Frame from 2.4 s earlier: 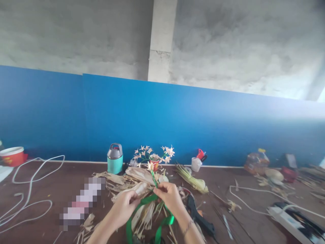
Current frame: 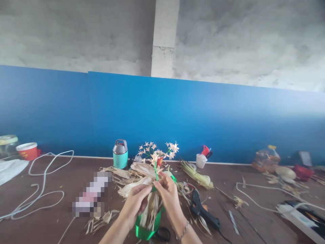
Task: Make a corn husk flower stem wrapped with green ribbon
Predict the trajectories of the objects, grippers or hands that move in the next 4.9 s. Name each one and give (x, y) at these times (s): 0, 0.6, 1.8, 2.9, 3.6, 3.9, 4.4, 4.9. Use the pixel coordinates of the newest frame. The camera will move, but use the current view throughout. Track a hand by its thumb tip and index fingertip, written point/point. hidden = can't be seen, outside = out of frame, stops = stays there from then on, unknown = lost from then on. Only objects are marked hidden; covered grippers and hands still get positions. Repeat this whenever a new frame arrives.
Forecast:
corn husk flower stem: (156, 173) (152, 175) (153, 176) (152, 177) (151, 181) (151, 181) (152, 185) (154, 184)
left hand: (153, 186)/(151, 194) (156, 197)/(157, 197) (155, 193)/(150, 197) (155, 195)/(149, 198) (155, 198)/(150, 198) (156, 198)/(153, 201) (155, 198)/(149, 200) (156, 201)/(150, 201)
right hand: (154, 180)/(157, 173) (152, 186)/(160, 169) (155, 179)/(149, 185) (152, 188)/(151, 193) (150, 192)/(151, 196) (149, 193)/(152, 196) (150, 192)/(155, 198) (149, 193)/(155, 197)

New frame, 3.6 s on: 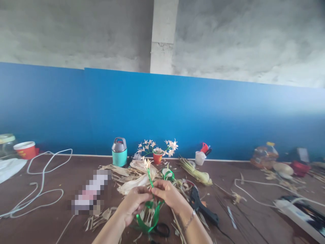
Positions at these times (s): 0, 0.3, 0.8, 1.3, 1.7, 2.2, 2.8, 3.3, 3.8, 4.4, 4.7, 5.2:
right hand: (149, 190)/(150, 193) (148, 190)/(151, 193) (149, 190)/(154, 195) (148, 191)/(154, 194) (151, 184)/(153, 192) (149, 183)/(154, 185) (153, 180)/(157, 182) (154, 179)/(156, 186) (154, 183)/(156, 192) (154, 190)/(153, 194) (153, 188)/(153, 194) (148, 191)/(152, 195)

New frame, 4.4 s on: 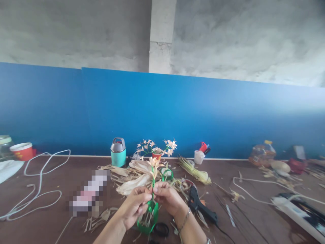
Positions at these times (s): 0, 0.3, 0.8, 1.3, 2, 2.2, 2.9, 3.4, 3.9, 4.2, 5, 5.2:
corn husk flower stem: (153, 179) (153, 179) (152, 179) (153, 182) (152, 183) (152, 183) (144, 174) (138, 171) (141, 173) (142, 173) stops
green ribbon: (145, 229) (145, 230) (140, 232) (138, 231) (140, 233) (140, 233) (140, 232) (140, 230) (137, 213) (137, 214) (138, 216) (138, 217)
left hand: (153, 196)/(146, 199) (154, 194)/(147, 198) (152, 195)/(146, 197) (150, 200)/(148, 201) (152, 197)/(147, 199) (154, 197)/(148, 200) (145, 185)/(139, 191) (142, 180)/(135, 187) (144, 182)/(137, 188) (144, 183)/(134, 187) (146, 187)/(136, 190) (146, 187)/(136, 190)
right hand: (153, 190)/(152, 194) (153, 188)/(152, 194) (147, 191)/(151, 194) (150, 195)/(153, 199) (152, 194)/(156, 199) (153, 195)/(157, 199) (155, 177)/(154, 181) (159, 183)/(156, 183) (161, 173)/(156, 175) (156, 176)/(147, 180) (153, 177)/(145, 181) (153, 178)/(145, 183)

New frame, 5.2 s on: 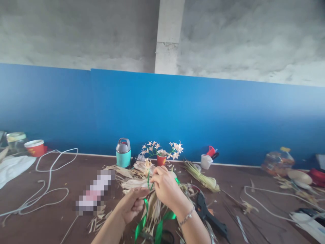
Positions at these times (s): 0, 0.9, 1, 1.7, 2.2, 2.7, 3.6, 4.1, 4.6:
corn husk flower stem: (148, 178) (148, 176) (148, 175) (143, 171) (144, 172) (145, 173) (149, 174) stops
left hand: (151, 191)/(140, 193) (149, 186)/(142, 192) (149, 185)/(142, 191) (147, 181)/(144, 188) (149, 183)/(143, 190) (148, 184)/(141, 193) (153, 189)/(147, 194) (151, 192)/(145, 195) (154, 190)/(146, 194)
right hand: (157, 182)/(150, 186) (157, 180)/(146, 171) (156, 179)/(145, 168) (147, 178)/(144, 181) (146, 178)/(148, 182) (146, 178)/(148, 182) (145, 182)/(146, 187) (144, 184)/(145, 188) (147, 185)/(144, 189)

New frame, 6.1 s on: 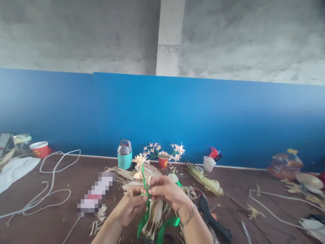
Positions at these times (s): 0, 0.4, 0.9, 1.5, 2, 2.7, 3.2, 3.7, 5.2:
corn husk flower stem: (143, 176) (143, 175) (143, 173) (144, 174) (146, 172) (148, 172) (150, 172) stops
green ribbon: (144, 219) (143, 219) (143, 216) (143, 217) (143, 218) (142, 216) (142, 216) (142, 216) (151, 238)
left hand: (148, 197)/(145, 197) (147, 191)/(143, 194) (147, 188)/(142, 193) (148, 187)/(144, 192) (153, 189)/(146, 194) (155, 188)/(150, 193) (157, 190)/(153, 195) (155, 188)/(150, 193) (146, 190)/(149, 192)
right hand: (147, 193)/(150, 191) (149, 185)/(149, 184) (147, 185)/(151, 183) (148, 186)/(151, 182) (147, 185)/(148, 183) (147, 184)/(148, 182) (148, 185)/(149, 183) (149, 186)/(151, 179) (147, 183)/(149, 187)

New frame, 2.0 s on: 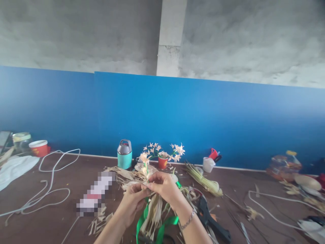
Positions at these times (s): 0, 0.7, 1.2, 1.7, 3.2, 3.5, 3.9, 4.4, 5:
corn husk flower stem: (146, 172) (148, 172) (150, 172) (151, 172) (152, 172) stops
green ribbon: (142, 218) (142, 216) (141, 216) (142, 216) (151, 238) (153, 235) (141, 213) (144, 217) (144, 219)
left hand: (153, 189)/(146, 194) (154, 188)/(150, 193) (157, 190)/(153, 195) (154, 188)/(150, 193) (146, 190)/(149, 192) (145, 190)/(148, 191) (151, 186)/(149, 195) (154, 190)/(147, 198) (155, 192)/(147, 199)
right hand: (147, 185)/(148, 183) (147, 184)/(148, 182) (148, 185)/(149, 183) (148, 186)/(151, 179) (147, 183)/(149, 187) (146, 181)/(147, 187) (148, 185)/(148, 186) (151, 189)/(150, 190) (149, 190)/(148, 189)

